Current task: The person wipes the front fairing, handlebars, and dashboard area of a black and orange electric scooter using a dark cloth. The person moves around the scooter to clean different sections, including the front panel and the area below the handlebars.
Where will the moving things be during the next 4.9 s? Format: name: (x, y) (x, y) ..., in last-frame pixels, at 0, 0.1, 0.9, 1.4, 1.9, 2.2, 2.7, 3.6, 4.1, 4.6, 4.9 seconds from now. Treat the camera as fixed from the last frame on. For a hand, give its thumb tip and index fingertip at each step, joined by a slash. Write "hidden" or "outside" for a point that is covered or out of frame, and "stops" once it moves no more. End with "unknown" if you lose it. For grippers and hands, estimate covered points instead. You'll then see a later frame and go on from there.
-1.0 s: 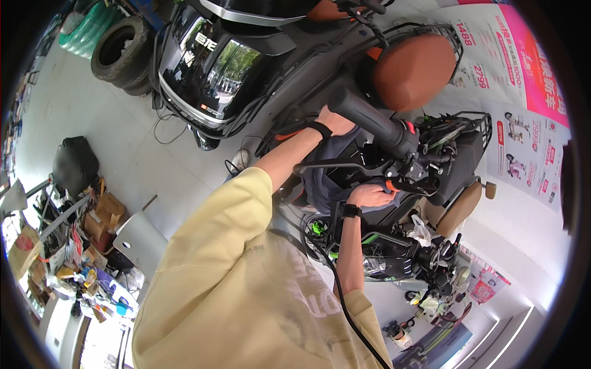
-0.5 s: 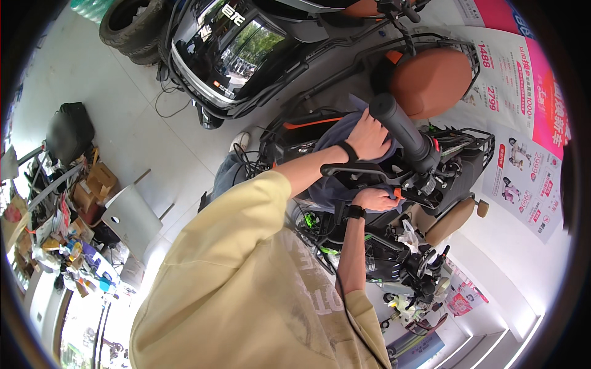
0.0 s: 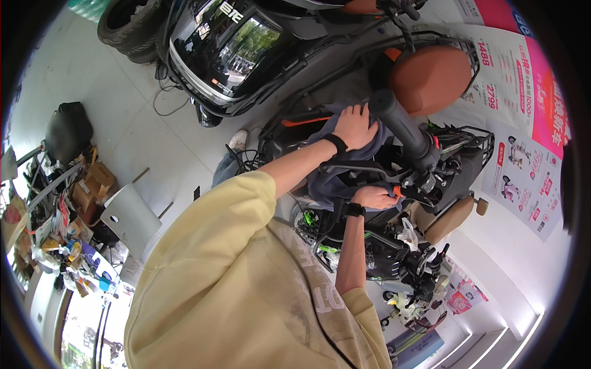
dark blue-grey cloth: (336, 166) (335, 164) (335, 157) (318, 169) (303, 161) stops
left hand: (374, 127)/(367, 108) (375, 132)/(368, 109) (373, 146)/(386, 133) (330, 156)/(344, 146) (322, 100)/(316, 98) (318, 100)/(321, 99) (301, 105)/(299, 107) (288, 110)/(288, 108) (300, 113)/(299, 109) (314, 100)/(312, 100) (308, 109)/(308, 107)

